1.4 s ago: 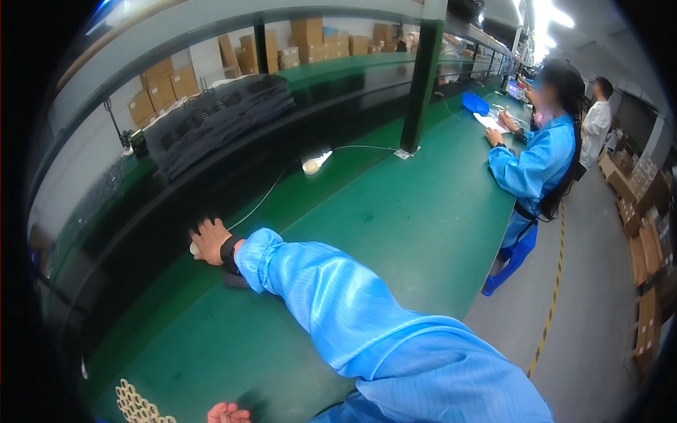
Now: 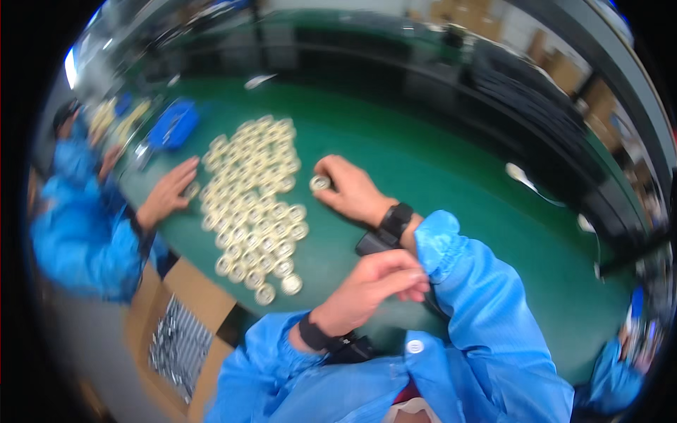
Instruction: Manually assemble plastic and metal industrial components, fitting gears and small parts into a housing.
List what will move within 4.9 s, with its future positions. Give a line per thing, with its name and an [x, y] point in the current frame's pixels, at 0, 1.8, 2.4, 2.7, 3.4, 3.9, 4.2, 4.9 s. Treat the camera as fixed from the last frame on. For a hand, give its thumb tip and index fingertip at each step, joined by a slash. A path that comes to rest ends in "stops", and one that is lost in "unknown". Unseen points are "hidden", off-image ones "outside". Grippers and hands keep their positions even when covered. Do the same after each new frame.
white plastic housing with wire: [257, 81] [257, 81] [257, 81] [257, 81] [359, 113] [423, 233] [443, 257] [478, 270]
cream plastic gear with bearing: [320, 183] [433, 218] [441, 210] [372, 122] [386, 184] [400, 258] [412, 277] [462, 248]
right hand: [319, 192]/[321, 175] [427, 229]/[426, 208] [437, 224]/[438, 193] [366, 133]/[367, 117] [347, 134]/[354, 132] [397, 275]/[392, 262] [410, 292]/[406, 282] [461, 260]/[454, 229]

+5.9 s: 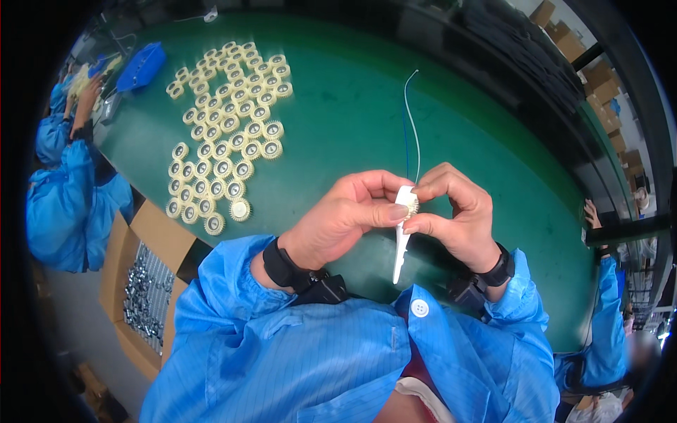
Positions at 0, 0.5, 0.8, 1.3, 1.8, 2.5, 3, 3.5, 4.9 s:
white plastic housing with wire: [403, 217] [460, 126] [506, 136] [559, 154] stops
white plastic housing with wire: [210, 15] [210, 15] [210, 15] [210, 15] [210, 15] [210, 15] [210, 15] [291, 16] [419, 224]
cream plastic gear with bearing: [240, 209] [240, 209] [240, 209] [240, 209] hidden hidden [346, 37] hidden hidden
left hand: [401, 206]/[415, 187] [392, 187]/[397, 173] [282, 220]/[238, 166] [252, 195]/[190, 157] [219, 203]/[201, 184] [396, 189]/[408, 166] [376, 188]/[385, 174] [352, 171]/[363, 176] [414, 230]/[461, 204]
right hand: [404, 226]/[419, 200] [460, 137]/[460, 109] [522, 109]/[530, 96] [455, 110]/[452, 90] [271, 183]/[247, 169] [309, 190]/[302, 169] [347, 40]/[349, 52] [292, 25]/[306, 17] [450, 226]/[431, 202]

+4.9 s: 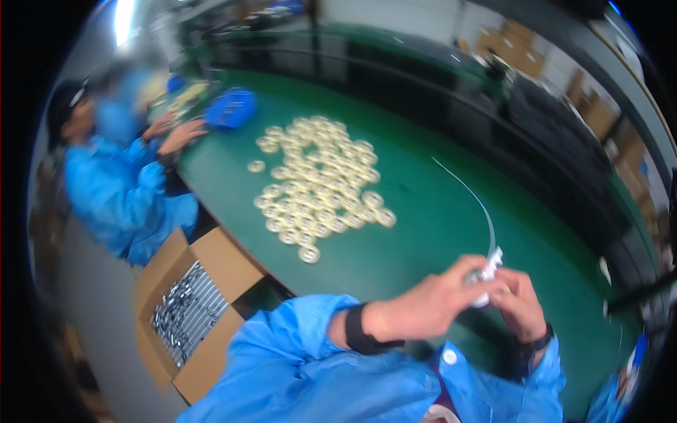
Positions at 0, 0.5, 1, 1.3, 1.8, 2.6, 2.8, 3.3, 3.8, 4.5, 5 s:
white plastic housing with wire: [487, 275] [490, 267] [482, 273] [481, 290] [480, 297] [496, 260] [560, 185] [548, 197] [558, 207] stops
cream plastic gear with bearing: hidden [516, 272] [518, 266] [497, 275] [484, 284] [551, 200] [561, 184] hidden hidden hidden hidden
cream plastic gear with bearing: [386, 218] [386, 218] [386, 218] [386, 218] [386, 218] [386, 218] [386, 218] [386, 218] [386, 218] [414, 200] [482, 265]
left hand: [465, 299]/[501, 279] [472, 273]/[470, 244] [472, 271]/[476, 256] [463, 259]/[482, 277] [474, 268]/[482, 287] [470, 266]/[478, 264] [456, 262]/[467, 266] [457, 273]/[462, 275] [472, 296]/[465, 307] [447, 309]/[442, 319] [463, 304]/[465, 303]
right hand: [491, 296]/[478, 279] [520, 278]/[514, 257] [518, 271]/[512, 253] [504, 285]/[500, 256] [490, 295]/[486, 267] [484, 278]/[499, 238] [551, 197]/[565, 172] [552, 203]/[555, 195] [444, 209]/[440, 192] [418, 203]/[417, 192] [474, 268]/[483, 254]

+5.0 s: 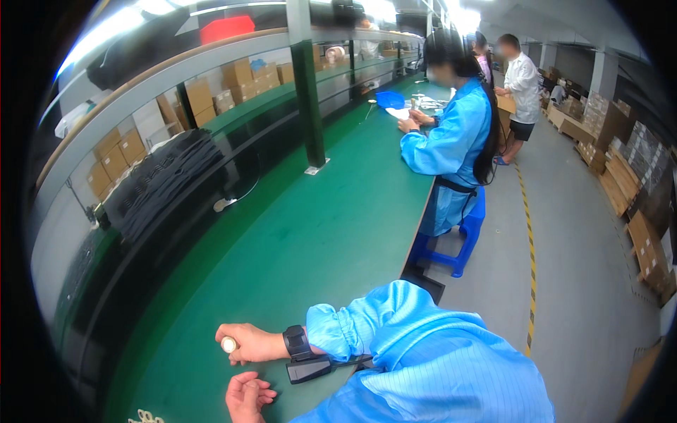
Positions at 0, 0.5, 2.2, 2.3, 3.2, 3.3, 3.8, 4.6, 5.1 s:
cream plastic gear with bearing: [228, 344] [222, 354] [230, 347] [229, 348] [230, 352] [225, 350] [226, 362] [239, 348] [248, 338]
left hand: [253, 382]/[256, 375] [249, 375]/[253, 368] [250, 376]/[253, 369] [249, 376]/[253, 370] [250, 377]/[252, 368] [251, 377]/[255, 367] [249, 375]/[253, 371] [253, 374]/[259, 374] [271, 355]/[279, 355]
right hand: [229, 353]/[219, 340] [228, 363]/[218, 349] [235, 354]/[221, 342] [236, 354]/[222, 342] [236, 358]/[226, 351] [232, 355]/[223, 346] [242, 356]/[223, 348] [237, 355]/[216, 345] [254, 340]/[232, 332]

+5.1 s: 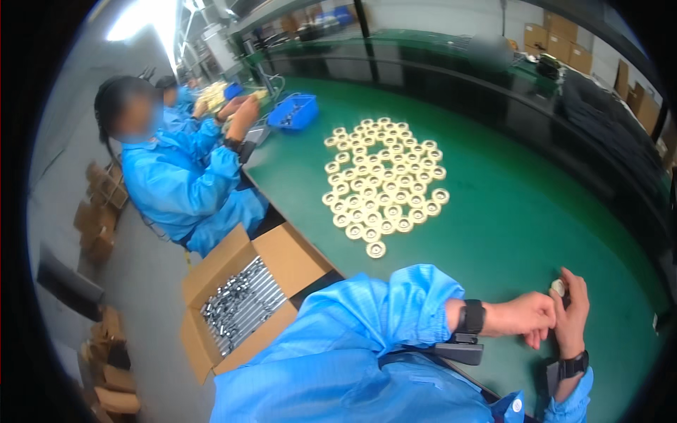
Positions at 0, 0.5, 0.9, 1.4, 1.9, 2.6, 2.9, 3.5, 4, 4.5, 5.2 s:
left hand: [553, 321]/[549, 326] [552, 321]/[552, 325] [550, 317]/[554, 311] [552, 317]/[556, 314] [553, 318]/[554, 321] [379, 288]/[358, 250] [376, 278]/[370, 242] [464, 328]/[489, 302] [514, 332]/[520, 331] [520, 310]/[515, 319] [520, 310]/[515, 321]
right hand: [556, 295]/[565, 271] [565, 297]/[566, 278] [560, 303]/[566, 281] [566, 297]/[568, 279] [558, 296]/[566, 274] [557, 292]/[563, 273] [543, 291]/[551, 270] [527, 284]/[534, 267] [525, 294]/[537, 273] [524, 297]/[534, 278] [526, 298]/[535, 282]

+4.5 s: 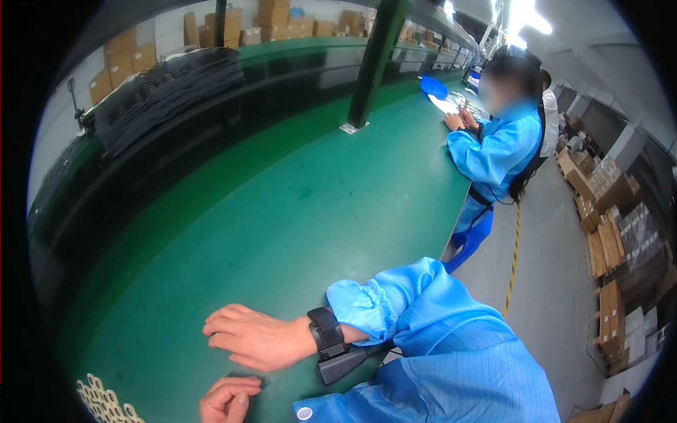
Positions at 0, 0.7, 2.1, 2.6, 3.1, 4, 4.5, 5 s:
cream plastic gear with bearing: hidden hidden [224, 341] [238, 337] [250, 317] [220, 306] [209, 313] [223, 311]
right hand: [239, 358]/[218, 346] [240, 359]/[222, 347] [231, 353]/[220, 337] [243, 350]/[227, 332] [253, 327]/[239, 315] [217, 319]/[213, 305] [213, 322]/[203, 302] [230, 320]/[214, 302]

